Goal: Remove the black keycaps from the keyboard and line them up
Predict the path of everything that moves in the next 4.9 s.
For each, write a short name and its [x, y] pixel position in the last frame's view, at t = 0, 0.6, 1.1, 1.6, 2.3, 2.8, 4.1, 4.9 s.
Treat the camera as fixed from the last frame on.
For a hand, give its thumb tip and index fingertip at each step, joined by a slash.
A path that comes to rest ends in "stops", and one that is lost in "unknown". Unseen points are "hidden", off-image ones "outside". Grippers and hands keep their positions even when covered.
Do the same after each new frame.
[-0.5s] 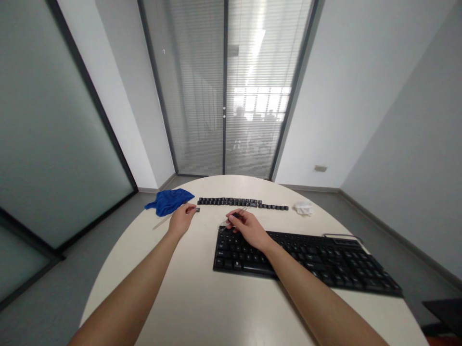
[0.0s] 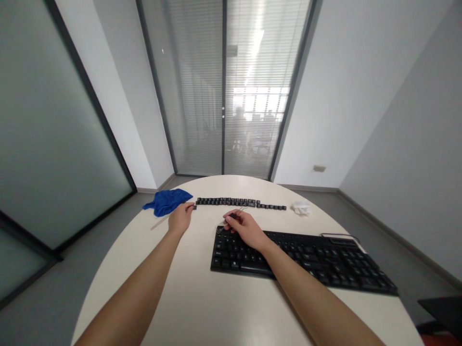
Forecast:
wire keycap puller with black handle: [232, 216] [232, 217] [232, 217] [231, 221] [232, 229] [232, 224] [239, 216] [240, 214]
left hand: [191, 207]/[194, 204] [191, 205]/[192, 204] [186, 200]/[188, 201] [218, 228]/[223, 227] [221, 244]/[227, 238] [225, 244]/[227, 239] [229, 235]/[233, 231] [232, 235]/[235, 231]
right hand: [226, 217]/[225, 218] [225, 218]/[224, 219] [226, 216]/[225, 218] [228, 227]/[225, 229] [227, 238]/[226, 237] [229, 231]/[231, 237] [233, 220]/[234, 229] [233, 218]/[235, 223]

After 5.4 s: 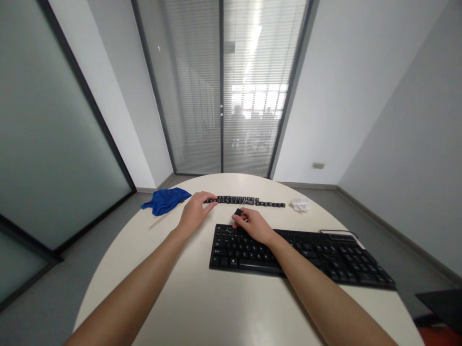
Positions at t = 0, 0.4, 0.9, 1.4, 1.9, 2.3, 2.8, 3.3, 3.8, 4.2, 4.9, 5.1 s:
wire keycap puller with black handle: [239, 212] [239, 212] [238, 213] [238, 212] [238, 212] [238, 213] [239, 212] [239, 212] [239, 212] [238, 212] [236, 221] [235, 225]
black keycap: [215, 201] [200, 200] [197, 204] stops
left hand: [216, 202]/[216, 200] [202, 201]/[204, 198] [199, 207]/[201, 204] [198, 207]/[199, 204] [197, 207]/[199, 203] [192, 207]/[197, 200] [193, 206]/[196, 200] [191, 206]/[196, 199] [196, 207]/[195, 198] [197, 206]/[195, 198] [219, 227]/[226, 229] [224, 233]/[228, 236]
right hand: [232, 216]/[235, 221] [233, 216]/[235, 221] [233, 216]/[236, 222] [233, 216]/[235, 222] [233, 216]/[235, 222] [233, 216]/[236, 222] [233, 216]/[235, 222] [233, 216]/[236, 222] [233, 216]/[235, 222] [233, 216]/[236, 223] [231, 227]/[235, 230] [231, 232]/[236, 234]

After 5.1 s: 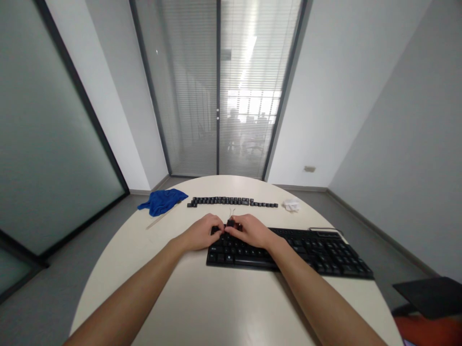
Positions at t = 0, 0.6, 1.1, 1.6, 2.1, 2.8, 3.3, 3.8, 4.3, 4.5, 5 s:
wire keycap puller with black handle: [231, 223] [236, 225] [238, 221] [241, 221] [242, 219] stops
black keycap: hidden hidden hidden hidden [238, 230] [238, 227] [215, 183] [202, 201] [201, 204] stops
left hand: [221, 232]/[224, 234] [228, 238]/[227, 234] [230, 240]/[228, 236] [230, 237]/[230, 234] [230, 235]/[231, 229] [234, 236]/[238, 236] [214, 186]/[212, 182] [204, 204]/[205, 201] [201, 206]/[202, 203] stops
right hand: [227, 230]/[232, 232] [231, 230]/[232, 235] [234, 225]/[231, 234] [235, 224]/[233, 230] [236, 221]/[235, 228] [238, 218]/[237, 219] stops

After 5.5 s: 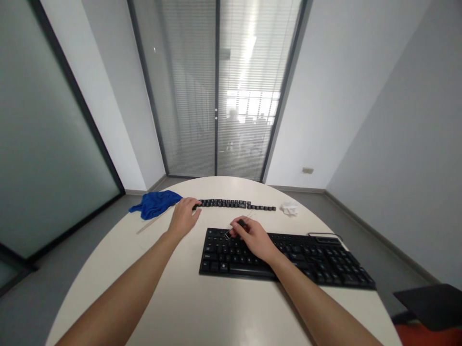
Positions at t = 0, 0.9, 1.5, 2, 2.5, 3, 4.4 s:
black keycap: hidden hidden hidden hidden [233, 238] [232, 235] [198, 205]
left hand: [199, 210]/[201, 205] [223, 247]/[230, 235] [225, 247]/[229, 240] [231, 247]/[232, 242] [232, 245]/[232, 236] [231, 242]/[234, 232] [199, 208]/[202, 204]
right hand: [233, 223]/[231, 226] [232, 235]/[232, 233] [230, 236]/[236, 242] [232, 231]/[236, 238] [235, 228]/[235, 234] [238, 224]/[236, 230] [236, 225]/[233, 227]

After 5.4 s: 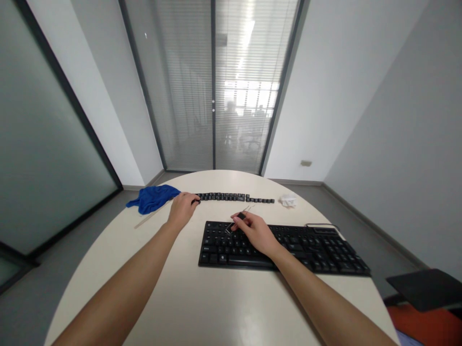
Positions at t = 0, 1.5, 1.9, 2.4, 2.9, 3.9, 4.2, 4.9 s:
wire keycap puller with black handle: [240, 216] [240, 218] [241, 218] [245, 216] [244, 220] [239, 226] [242, 221] [243, 220]
left hand: [197, 202]/[201, 201] [198, 203]/[199, 200] [198, 203]/[199, 200] [223, 217]/[226, 209] [231, 243]/[238, 228] [230, 240]/[237, 235] stops
right hand: [235, 218]/[232, 219] [236, 218]/[232, 220] [236, 219]/[233, 221] [241, 215]/[238, 224] [238, 223]/[240, 232] [233, 230]/[237, 237] [236, 225]/[240, 234] [237, 223]/[238, 233]

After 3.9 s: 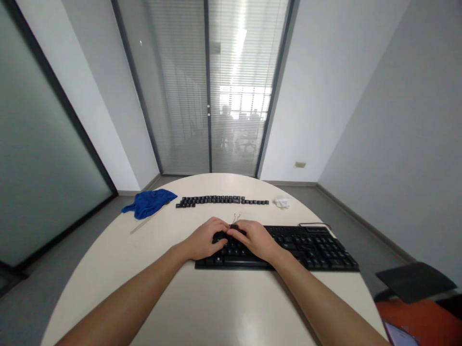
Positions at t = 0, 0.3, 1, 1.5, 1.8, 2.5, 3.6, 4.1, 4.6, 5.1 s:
wire keycap puller with black handle: [234, 227] [237, 222] [238, 221] [240, 218] stops
black keycap: hidden hidden hidden [233, 233] [232, 231] [234, 228] [207, 194] [198, 204] stops
left hand: [226, 241]/[232, 236] [227, 240]/[231, 237] [226, 238]/[231, 236] [230, 239]/[232, 232] [229, 235]/[230, 229] [230, 232]/[235, 229] [208, 196]/[210, 193] [200, 205]/[203, 202] stops
right hand: [228, 231]/[233, 238] [231, 227]/[235, 235] [232, 224]/[233, 234] [234, 220]/[233, 231] [235, 219]/[233, 227] stops

